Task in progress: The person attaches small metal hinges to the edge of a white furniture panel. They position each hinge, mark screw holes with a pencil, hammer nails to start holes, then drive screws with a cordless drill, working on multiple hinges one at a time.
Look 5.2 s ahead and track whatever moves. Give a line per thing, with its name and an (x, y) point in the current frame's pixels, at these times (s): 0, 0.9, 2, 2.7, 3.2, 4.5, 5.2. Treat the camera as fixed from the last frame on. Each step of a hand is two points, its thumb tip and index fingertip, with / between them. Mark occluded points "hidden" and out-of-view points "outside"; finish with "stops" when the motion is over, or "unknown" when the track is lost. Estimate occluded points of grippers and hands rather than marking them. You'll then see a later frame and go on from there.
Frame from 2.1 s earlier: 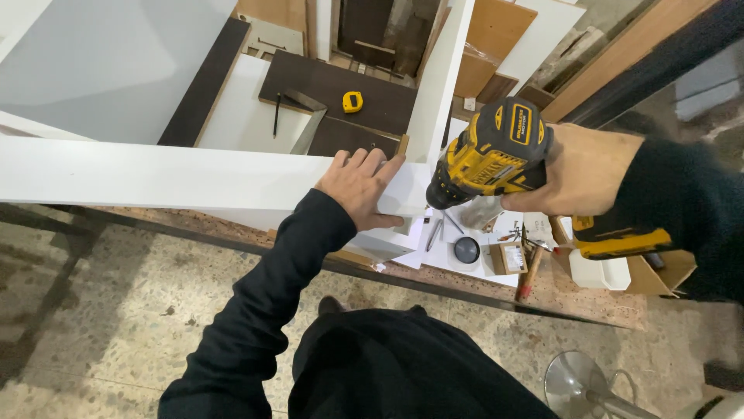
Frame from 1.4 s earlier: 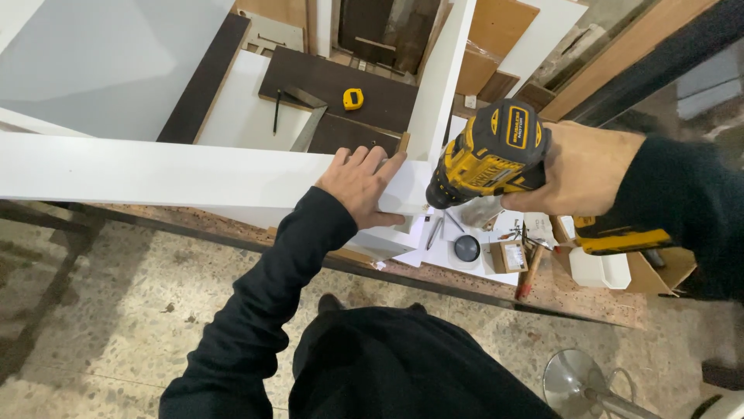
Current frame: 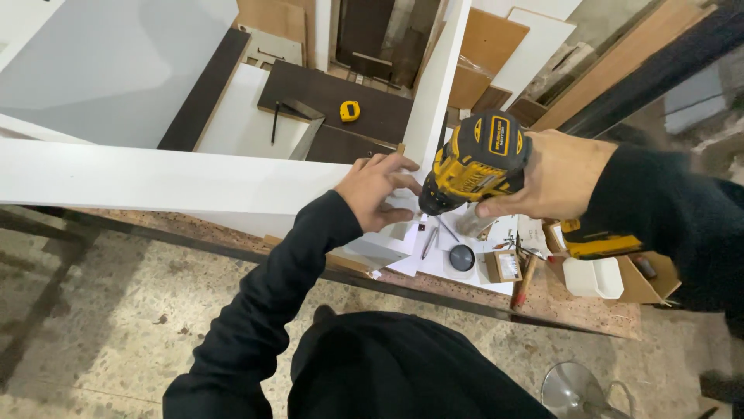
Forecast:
yellow and black cordless drill: (482, 163) (492, 145) (487, 109) (483, 113) stops
left hand: (410, 221)/(416, 198) (424, 213)/(427, 194) (419, 170)/(434, 164) (414, 170)/(433, 165) (404, 158)/(397, 166) (402, 161)/(400, 159) (403, 161)/(391, 165)
right hand: (474, 216)/(471, 171) (498, 208)/(500, 170) (486, 164)/(522, 176) (483, 165)/(515, 178) (489, 173)/(531, 174) (486, 173)/(507, 160) (491, 175)/(517, 154)

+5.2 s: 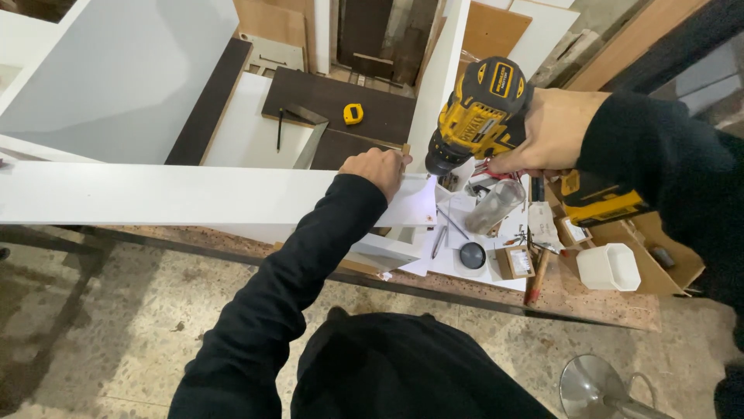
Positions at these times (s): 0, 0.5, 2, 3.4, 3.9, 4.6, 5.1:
yellow and black cordless drill: (484, 115) (485, 115) (479, 114) (607, 218) (679, 263) (721, 288) (711, 271)
small dark screw: (428, 177) (428, 177) (419, 172) (443, 176) (520, 204) hidden hidden
left hand: (407, 162)/(395, 166) (407, 163)/(393, 169) (418, 180)/(427, 167) (441, 177)/(445, 166) (535, 208)/(532, 198) (407, 213)/(407, 215) (417, 226)/(417, 217)
right hand: (496, 173)/(521, 151) (491, 173)/(515, 152) (477, 169)/(480, 135) (585, 261)/(568, 231) (612, 282)/(617, 268) (669, 305)/(664, 291) (654, 292)/(652, 277)

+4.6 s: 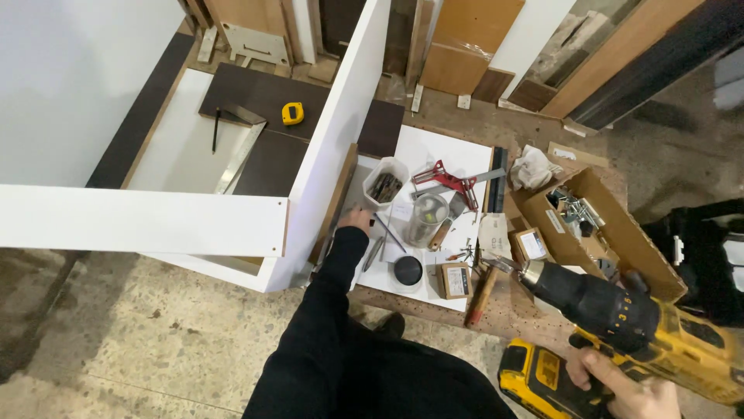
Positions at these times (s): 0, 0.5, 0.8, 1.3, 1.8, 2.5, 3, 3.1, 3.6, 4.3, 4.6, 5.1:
yellow and black cordless drill: (657, 343) (641, 324) (618, 300) (505, 267) (419, 257) (351, 236) (291, 165) (276, 161) (266, 155) (274, 156) (289, 152) (313, 153)
long narrow white panel: (116, 220) (116, 220) (116, 220) (116, 220) (116, 220) (116, 220) (116, 220) (116, 220) (116, 220) (116, 220) (116, 220) (94, 213)
small dark metal hinge: hidden hidden (369, 273) (279, 201) (279, 215) (276, 215) (267, 212) (267, 212) (269, 212) (274, 213) stops
left hand: (364, 217)/(365, 218) (366, 233)/(367, 224) (366, 282)/(363, 265) (279, 212)/(278, 200) (272, 224)/(269, 209) (271, 228)/(269, 209) (276, 222)/(274, 205) (276, 222)/(275, 206) (278, 221)/(278, 207) (275, 221)/(276, 205) (276, 219)/(279, 205) (278, 224)/(284, 207)
right hand: (595, 356)/(594, 338) (573, 341)/(577, 322) (555, 322)/(558, 302) (454, 293)/(459, 283) (382, 289)/(393, 283) (323, 275)/(345, 224) (302, 235)/(345, 228) (292, 230)/(329, 226) (284, 217)/(337, 226) (283, 218)/(320, 206) (300, 216)/(343, 204) (325, 215)/(341, 169)

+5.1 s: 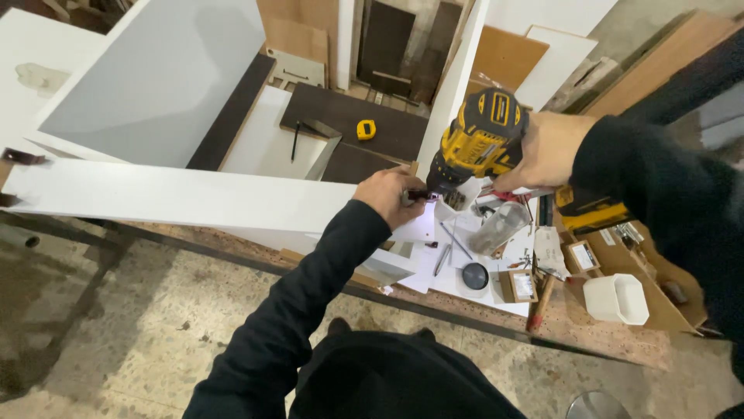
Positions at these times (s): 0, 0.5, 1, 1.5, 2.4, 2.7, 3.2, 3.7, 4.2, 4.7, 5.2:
yellow and black cordless drill: (480, 140) (463, 147) (470, 149) (460, 151) (461, 151) (465, 147) (464, 147) (463, 149) (460, 153) (455, 152) (529, 148)
right hand: (494, 189)/(497, 155) (488, 181)/(478, 146) (492, 186)/(486, 159) (485, 185)/(477, 153) (488, 184)/(476, 157) (488, 184)/(466, 153) (486, 187)/(475, 158) (490, 187)/(475, 155) (485, 186)/(478, 155) (485, 182)/(480, 148) (545, 194)/(515, 169)

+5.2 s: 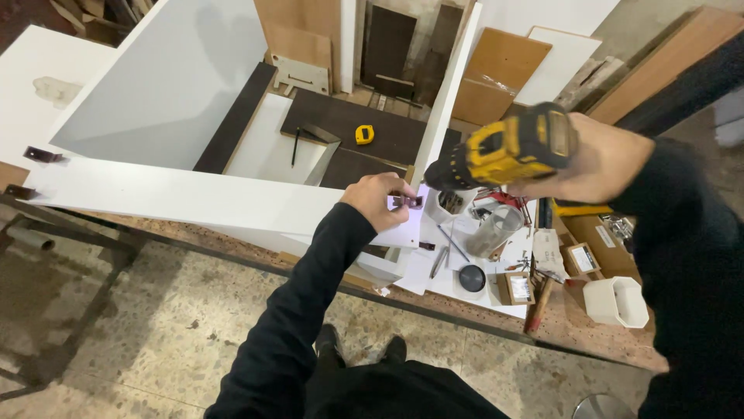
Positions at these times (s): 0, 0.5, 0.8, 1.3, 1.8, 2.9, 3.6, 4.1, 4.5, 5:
yellow and black cordless drill: (509, 151) (572, 294) (590, 328) (604, 359) (613, 368) outside outside outside outside outside
long narrow white panel: (219, 201) (220, 200) (225, 201) (230, 201) (228, 200) (296, 225) stops
left hand: (406, 210)/(411, 198) (404, 211)/(410, 202) (410, 209)/(413, 200) (418, 211)/(417, 200) (415, 210)/(415, 196) (421, 257)/(426, 250) (491, 286)/(493, 286) (457, 288)/(454, 286) (477, 286)/(478, 287) (482, 285)/(481, 286)
right hand: (525, 198)/(495, 173) (547, 319)/(552, 291) (559, 346)/(562, 322) (575, 378)/(579, 353) (582, 383)/(581, 367) outside outside outside outside outside

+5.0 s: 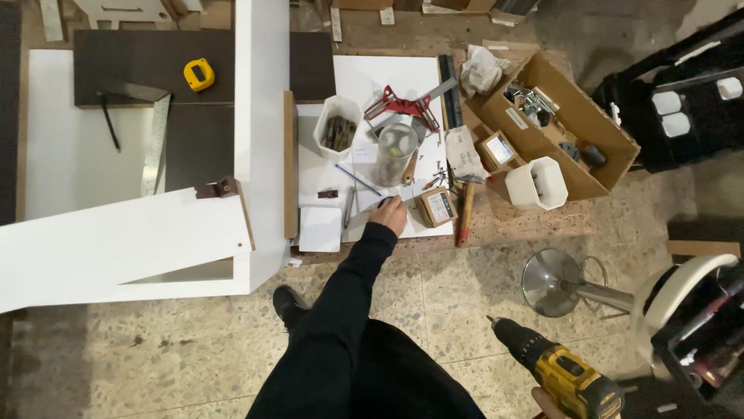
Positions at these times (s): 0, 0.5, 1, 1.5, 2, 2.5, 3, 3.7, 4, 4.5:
yellow and black cordless drill: (565, 376) (547, 357) (544, 352) (528, 345) (491, 275) (379, 291) (449, 314) outside outside hidden
small dark metal hinge: (328, 193) (328, 193) (342, 192) (357, 222) (387, 282) hidden hidden (401, 314) stops
left hand: (402, 210)/(401, 211) (342, 207)/(337, 208) (339, 195)/(341, 189) (340, 198)/(342, 198) (363, 310)/(367, 306) (271, 372)/(269, 369) (156, 394)/(179, 403) (372, 374)/(372, 375) (371, 343)/(371, 345) (387, 281)/(387, 277)
right hand: (534, 391)/(550, 367) (525, 375)/(539, 347) (522, 375)/(534, 348) (510, 369)/(519, 342) (431, 303)/(434, 272) (312, 336)/(307, 296) (392, 319)/(395, 289) outside outside unknown

